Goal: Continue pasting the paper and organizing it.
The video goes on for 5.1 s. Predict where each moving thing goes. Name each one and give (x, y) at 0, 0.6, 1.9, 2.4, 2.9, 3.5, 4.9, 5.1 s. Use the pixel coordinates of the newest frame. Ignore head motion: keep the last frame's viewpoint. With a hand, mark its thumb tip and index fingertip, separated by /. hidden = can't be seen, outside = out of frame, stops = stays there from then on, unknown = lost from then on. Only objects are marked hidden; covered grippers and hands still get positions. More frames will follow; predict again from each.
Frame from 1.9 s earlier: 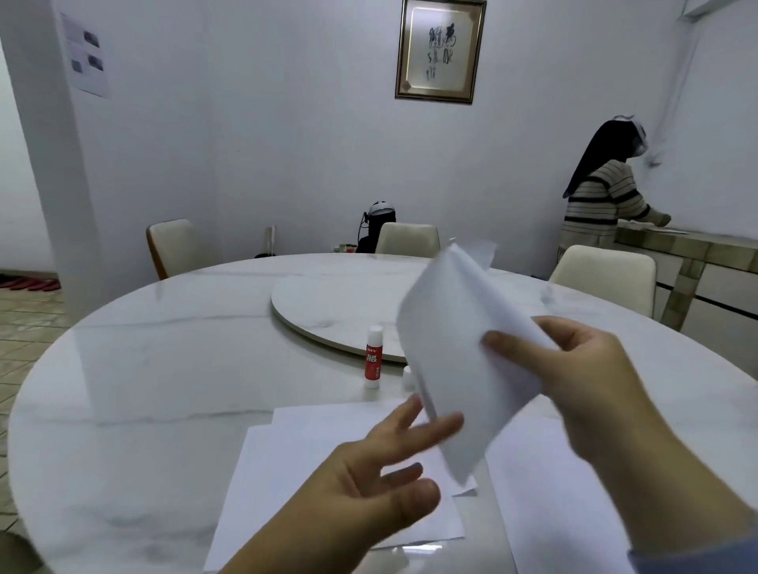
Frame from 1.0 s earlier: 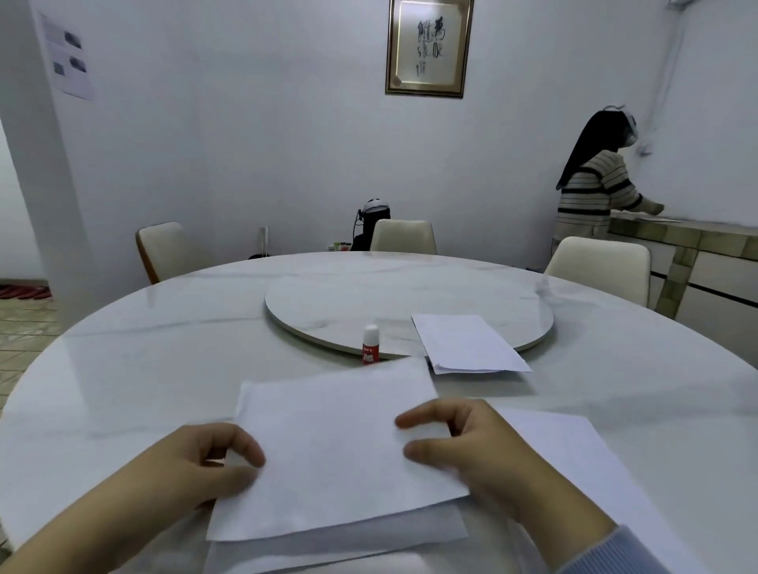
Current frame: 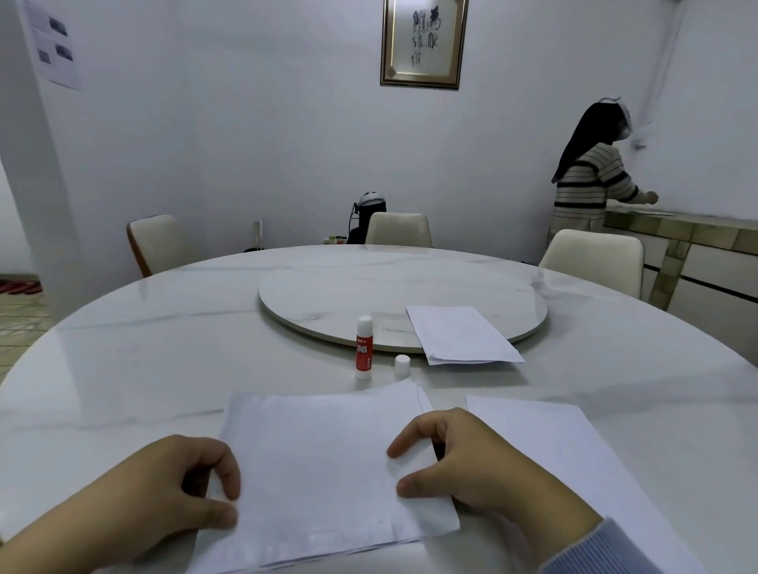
white paper sheet: (326, 473) (329, 478) (329, 482) (327, 490) (327, 491) (344, 475) (451, 330) (453, 327)
left hand: (242, 524)/(239, 494) (237, 535)/(233, 507) (232, 569)/(253, 495) (326, 447)/(320, 399) (301, 448)/(281, 401) (288, 440)/(248, 393) (342, 486)/(327, 439) (343, 485)/(329, 441)
right hand: (394, 490)/(385, 457) (397, 495)/(384, 456) (400, 501)/(382, 457) (338, 444)/(348, 398) (354, 442)/(392, 394) (376, 433)/(383, 363) (457, 356)/(471, 355) (450, 343)/(474, 347)

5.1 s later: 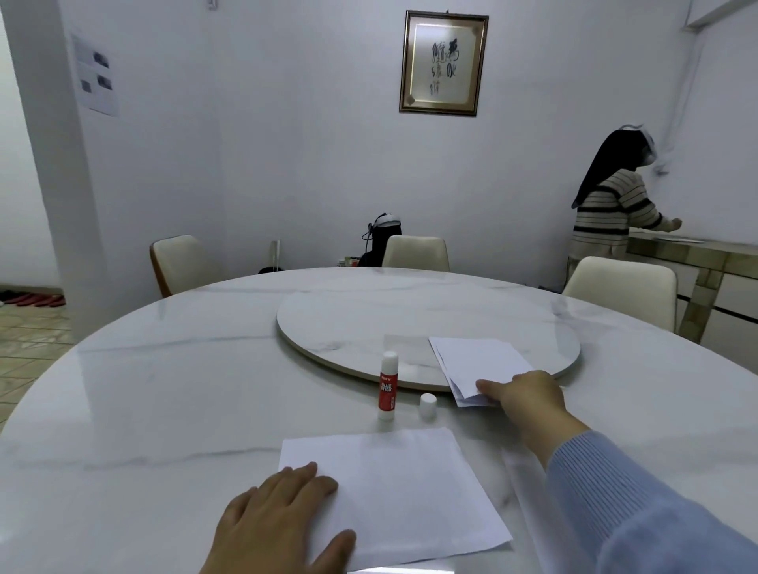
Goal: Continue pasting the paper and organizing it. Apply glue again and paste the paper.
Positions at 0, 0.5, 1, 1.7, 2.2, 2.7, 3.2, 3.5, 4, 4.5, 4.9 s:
red and white glue stick: (388, 385) (388, 385) (464, 349) (454, 423) (465, 486) (515, 401) (423, 435) (451, 474) (537, 440) (459, 437) (479, 499)
white paper sheet: (391, 494) (391, 494) (369, 494) (342, 495) (342, 495) (387, 529) (390, 560) (393, 568) (356, 554) (342, 530) (341, 527)
left hand: (367, 557)/(350, 498) (342, 533)/(340, 439) (299, 493)/(318, 445) (420, 482)/(412, 431) (419, 481)/(413, 433) (392, 489)/(367, 430) (404, 483)/(392, 431) (403, 484)/(394, 433) (380, 489)/(415, 444) (429, 516)/(413, 449) (427, 512)/(411, 447)
right hand: (480, 385)/(506, 390) (368, 382)/(398, 374) (440, 356)/(449, 333) (443, 426)/(445, 420) (457, 485)/(452, 476) (527, 381)/(517, 384) (421, 433)/(409, 422) (453, 463)/(437, 464) (548, 422)/(525, 419) (451, 435)/(441, 425) (477, 488)/(456, 493)

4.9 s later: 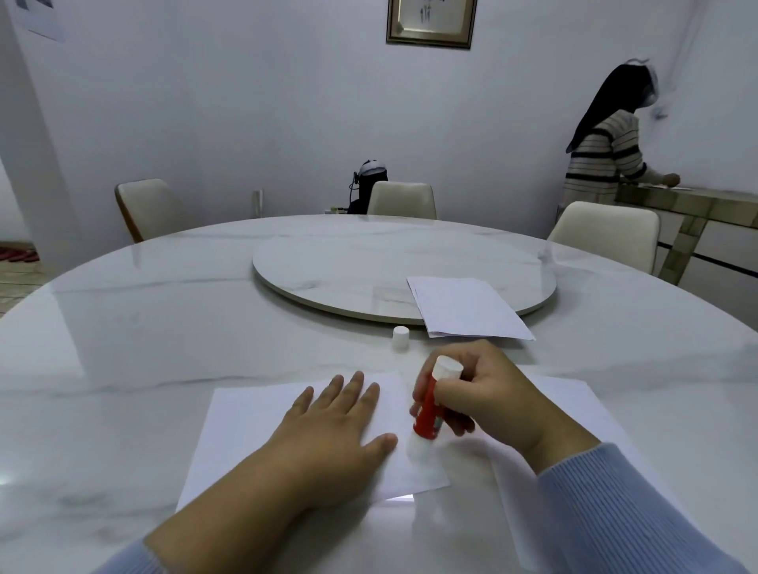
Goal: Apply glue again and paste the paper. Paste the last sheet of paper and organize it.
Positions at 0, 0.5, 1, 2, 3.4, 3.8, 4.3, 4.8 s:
red and white glue stick: (435, 405) (459, 348) (388, 362) (426, 305) (372, 315) stops
white paper sheet: (310, 441) (318, 448) (351, 467) (319, 460) (379, 462) (387, 519) stops
white paper sheet: (580, 420) (580, 420) (580, 420) (580, 420) (605, 461) (582, 272) (407, 375) (399, 442)
left hand: (392, 426)/(381, 371) (361, 433)/(355, 374) (377, 433)/(369, 372) (360, 438)/(330, 384) (389, 432)/(378, 384) (321, 276)/(360, 293) (324, 399)/(345, 358) (312, 439)/(324, 421)
right hand: (435, 397)/(416, 404) (467, 327)/(454, 336) (386, 365)/(374, 351) (421, 325)/(450, 298) (602, 440)/(581, 397) (638, 268)/(628, 205) (478, 343)/(516, 293) (476, 459)/(474, 429)

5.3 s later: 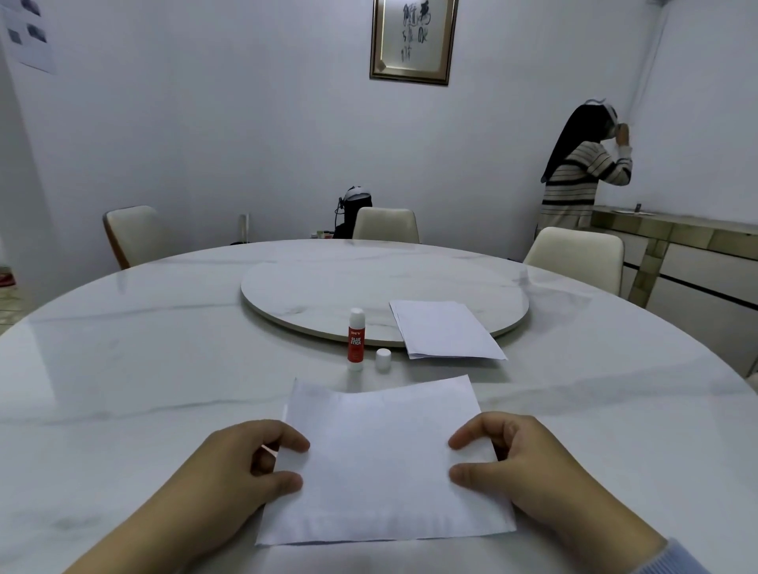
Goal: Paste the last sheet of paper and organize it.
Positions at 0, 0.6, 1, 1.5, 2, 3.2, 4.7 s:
white paper sheet: (383, 462) (383, 466) (382, 465) (382, 465) (381, 466) (376, 472) (350, 532)
stack of pasted white papers: (444, 330) (444, 330) (444, 330) (444, 330) (444, 330) (444, 330) (506, 249)
left hand: (302, 474)/(310, 453) (299, 479)/(311, 453) (299, 479)/(312, 454) (297, 481)/(312, 452) (298, 478)/(313, 450) (359, 440)/(348, 390) (314, 409)/(323, 375)
right hand: (449, 483)/(447, 456) (447, 488)/(448, 463) (446, 485)/(446, 458) (447, 486)/(446, 460) (446, 484)/(447, 462) (384, 435)/(401, 392) (549, 274)/(555, 261)

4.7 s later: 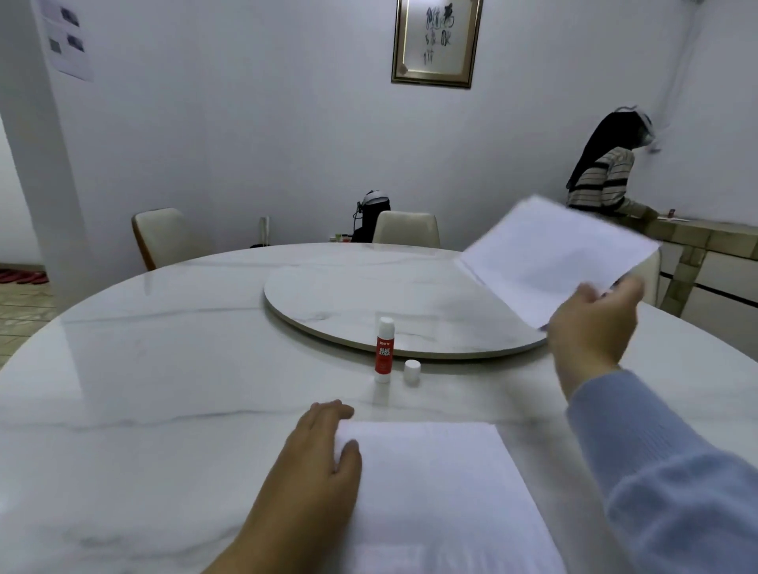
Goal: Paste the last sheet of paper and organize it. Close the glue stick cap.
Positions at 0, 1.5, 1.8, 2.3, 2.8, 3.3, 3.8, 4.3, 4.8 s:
red and white glue stick: (384, 349) (384, 349) (384, 349) (384, 349) (384, 349) (384, 349) (384, 349) (412, 324) (405, 333)
stack of pasted white papers: (554, 258) (427, 462) (419, 490) (425, 499) (427, 495) (432, 505) (414, 492) stops
left hand: (345, 425)/(354, 389) (329, 437)/(344, 424) (322, 463)/(337, 442) (329, 467)/(337, 444) (332, 461)/(332, 424) (323, 441)/(323, 420) (385, 341)/(357, 323) (419, 325)/(417, 318) (404, 324)/(410, 321)
right hand: (600, 286)/(607, 271) (498, 441)/(489, 422) (490, 466)/(487, 460) (495, 473)/(503, 469) (499, 466)/(508, 464) (508, 453)/(511, 456) (518, 421)/(525, 421) (533, 385)/(531, 386) (415, 358)/(412, 359)

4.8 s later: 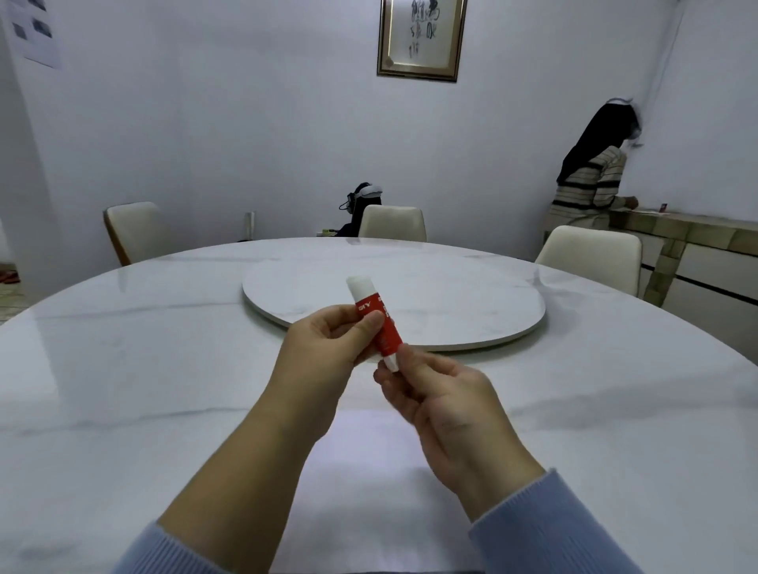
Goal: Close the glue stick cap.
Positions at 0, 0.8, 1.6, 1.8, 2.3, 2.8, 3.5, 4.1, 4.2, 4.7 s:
red and white glue stick: (377, 323) (384, 321) (387, 329) (383, 327) (380, 328) (381, 330) (331, 319) (393, 359) (400, 368) (393, 364)
small white glue cap: hidden hidden hidden hidden hidden hidden hidden (417, 302) (406, 314) (396, 316)
left hand: (377, 314)/(384, 312) (386, 312)/(382, 300) (393, 319)/(388, 309) (386, 319)/(384, 308) (384, 319)/(382, 310) (384, 319)/(382, 313) (342, 307)/(331, 300) (393, 351)/(402, 337) (398, 355)/(410, 343) (391, 351)/(408, 343)
right hand: (389, 349)/(386, 350) (399, 358)/(399, 339) (419, 334)/(372, 362) (397, 356)/(384, 348) (408, 343)/(375, 362) (377, 368)/(396, 347) (400, 379)/(385, 365) (408, 307)/(409, 283) (401, 313)/(398, 290) (394, 315)/(383, 299)

